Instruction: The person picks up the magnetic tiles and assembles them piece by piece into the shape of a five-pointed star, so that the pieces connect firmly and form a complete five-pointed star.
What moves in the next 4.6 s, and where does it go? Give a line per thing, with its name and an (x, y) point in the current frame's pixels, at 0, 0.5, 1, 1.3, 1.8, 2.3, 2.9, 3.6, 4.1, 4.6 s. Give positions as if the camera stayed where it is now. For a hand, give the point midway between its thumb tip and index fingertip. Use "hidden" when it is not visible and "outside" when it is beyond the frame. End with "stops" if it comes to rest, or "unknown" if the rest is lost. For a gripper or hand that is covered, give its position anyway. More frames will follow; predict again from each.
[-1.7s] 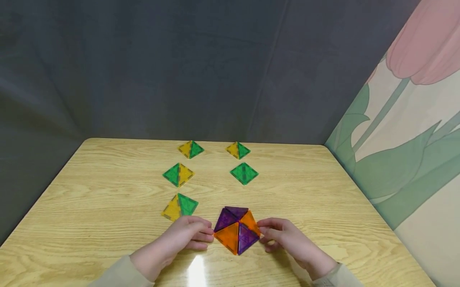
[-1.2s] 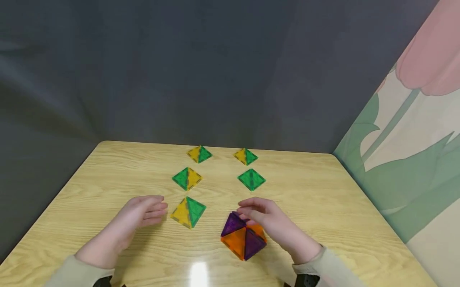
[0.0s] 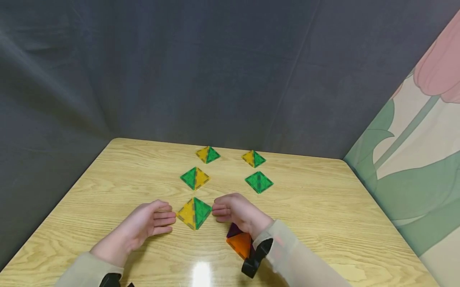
yellow and green magnetic tile pair: (194, 213) (194, 214) (197, 216) (198, 217) (217, 203) (248, 198) (252, 208) stops
left hand: (175, 207) (181, 209) (188, 214) (191, 214) (205, 203) (234, 195) (241, 201) (244, 207) stops
right hand: (221, 202) (218, 205) (213, 209) (214, 209) (235, 203) (267, 201) (274, 206) (271, 213) stops

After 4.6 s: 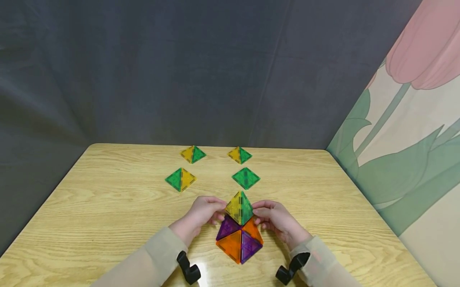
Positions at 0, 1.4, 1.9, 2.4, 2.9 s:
left hand: (232, 205) (232, 205) (232, 205) (232, 205) (188, 181)
right hand: (257, 209) (257, 208) (255, 209) (253, 207) (251, 174)

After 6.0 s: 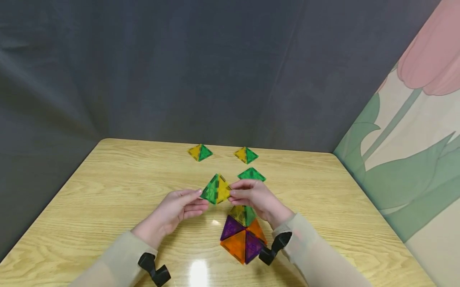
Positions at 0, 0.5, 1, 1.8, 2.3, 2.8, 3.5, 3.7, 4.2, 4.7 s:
purple and orange magnetic tile pentagon: (243, 238) (243, 238) (243, 238) (243, 238) (243, 238) (243, 238) (247, 239) (247, 239) (244, 238) (219, 226)
yellow and green magnetic tile pair: (244, 215) (244, 215) (244, 215) (244, 215) (244, 215) (244, 215) (242, 213) (244, 210) (243, 209) (229, 202)
green and yellow magnetic tile pair: hidden (220, 193) (222, 200) (221, 218) (225, 221) (225, 220) (230, 225) (230, 225) (227, 224) (207, 204)

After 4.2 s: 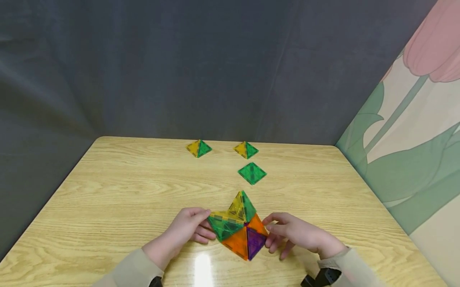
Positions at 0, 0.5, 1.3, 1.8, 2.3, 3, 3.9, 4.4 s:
purple and orange magnetic tile pentagon: (244, 235) (218, 224) stops
yellow and green magnetic tile pair: (242, 206) (228, 199) (228, 193) stops
green and yellow magnetic tile pair: (225, 224) (204, 204) (199, 192) stops
all-green magnetic tile pair: (252, 173) (252, 173) (252, 173) (252, 173) (252, 173) (254, 177) (257, 181) (259, 186)
left hand: (218, 214) (197, 196) (188, 172) (243, 153) (246, 153) (249, 163) (252, 161) (253, 163)
right hand: (269, 225) (248, 229) (261, 202) (280, 170) (277, 170) (278, 175) (275, 173) (268, 181)

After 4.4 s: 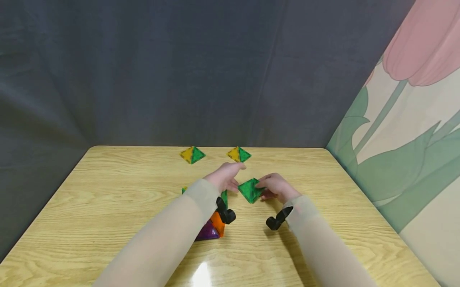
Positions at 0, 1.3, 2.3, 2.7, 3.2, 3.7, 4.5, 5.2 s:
purple and orange magnetic tile pentagon: (212, 227) (212, 227) (212, 227) (212, 227) (212, 227) (212, 227) (198, 219) (196, 220)
yellow and green magnetic tile pair: (224, 197) (224, 197) (224, 197) (224, 197) (224, 197) (224, 197) (214, 199) (214, 200)
all-green magnetic tile pair: (252, 190) (241, 197) (227, 205) (227, 218) (225, 223) (224, 223) stops
left hand: (246, 167) (233, 197) (221, 217) (222, 228) (226, 238) (227, 238) (231, 241) (220, 242)
right hand: (261, 185) (256, 195) (246, 199) (242, 210) (233, 217) stops

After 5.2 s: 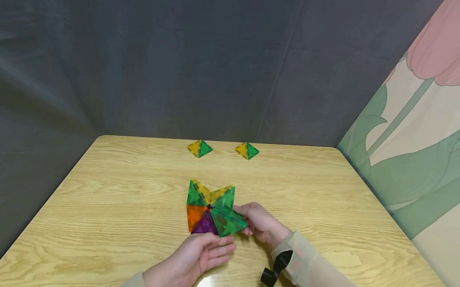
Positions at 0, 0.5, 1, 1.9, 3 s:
purple and orange magnetic tile pentagon: (205, 217) (205, 217) (205, 217) (221, 210) (224, 215)
yellow and green magnetic tile pair: (224, 197) (223, 197) (223, 197) (227, 186) (225, 189)
green and yellow magnetic tile pair: (198, 194) (198, 193) (198, 193) (205, 194) (204, 201)
all-green magnetic tile pair: (228, 221) (226, 221) (228, 222) (243, 204) (244, 204)
left hand: (227, 239) (227, 237) (176, 199) (199, 214) unknown
right hand: (238, 214) (236, 216) (240, 215) (258, 197) (273, 184)

